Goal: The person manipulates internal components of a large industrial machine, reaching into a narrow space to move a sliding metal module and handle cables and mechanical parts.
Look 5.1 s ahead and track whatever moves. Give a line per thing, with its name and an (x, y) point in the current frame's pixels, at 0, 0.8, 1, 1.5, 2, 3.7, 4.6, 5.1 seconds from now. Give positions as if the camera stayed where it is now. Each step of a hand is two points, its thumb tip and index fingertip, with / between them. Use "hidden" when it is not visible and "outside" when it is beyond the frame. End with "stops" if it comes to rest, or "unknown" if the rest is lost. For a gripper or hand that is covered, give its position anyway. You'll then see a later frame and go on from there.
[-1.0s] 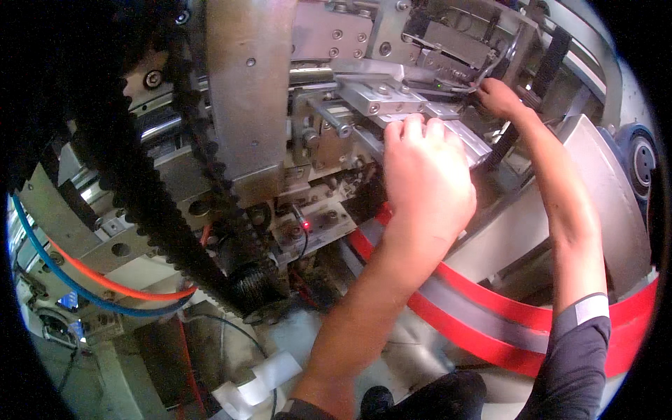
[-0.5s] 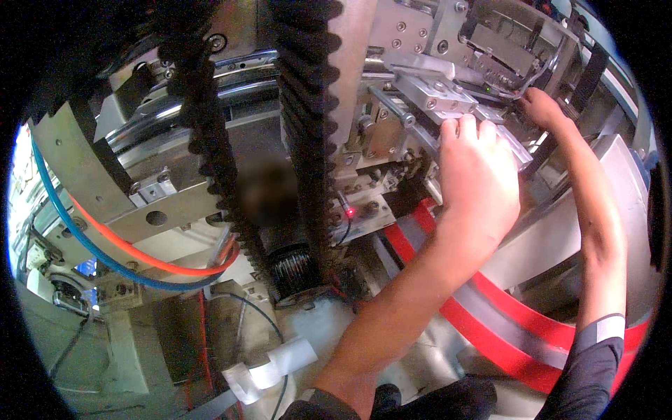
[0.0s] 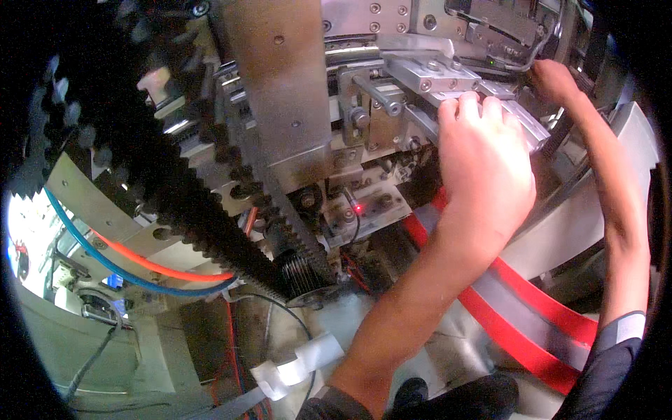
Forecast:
left hand: (514, 152)/(505, 131) (510, 156)/(503, 130) (507, 155)/(502, 126) (508, 144)/(491, 100) (460, 102)/(400, 61) unknown
right hand: (536, 75)/(539, 73) (527, 69)/(531, 68) (523, 72)/(527, 69) (516, 70)/(522, 73) (514, 70)/(517, 70) (524, 66)/(528, 65) (523, 75)/(526, 73) (529, 63)/(535, 61)

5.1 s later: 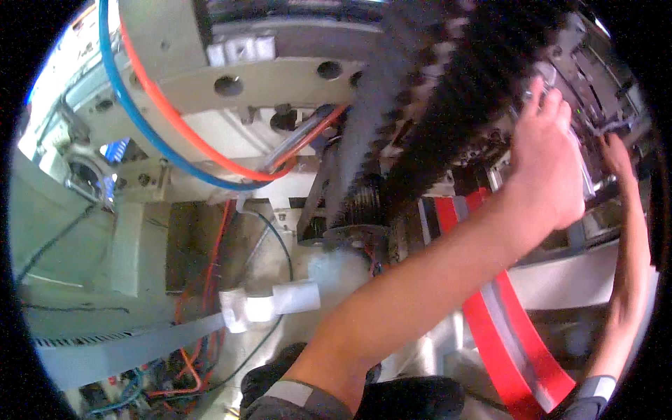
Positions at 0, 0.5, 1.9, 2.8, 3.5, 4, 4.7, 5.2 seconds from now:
small metal hex key: hidden hidden hidden hidden (590, 152) (587, 149) (590, 151) (603, 152)
left hand: (567, 174)/(560, 132) (573, 172)/(568, 132) (560, 189)/(562, 137) (559, 189)/(560, 134) (544, 99)/(492, 52) (556, 106)/(507, 54) (554, 129)/(496, 69) (550, 137)/(498, 78)
right hand: (601, 135)/(606, 136) (599, 135)/(604, 146) (595, 137)/(595, 142) (574, 131)/(575, 131) (570, 116)/(573, 125) (568, 116)/(567, 120) (573, 123)/(569, 123) (612, 150)/(600, 152)

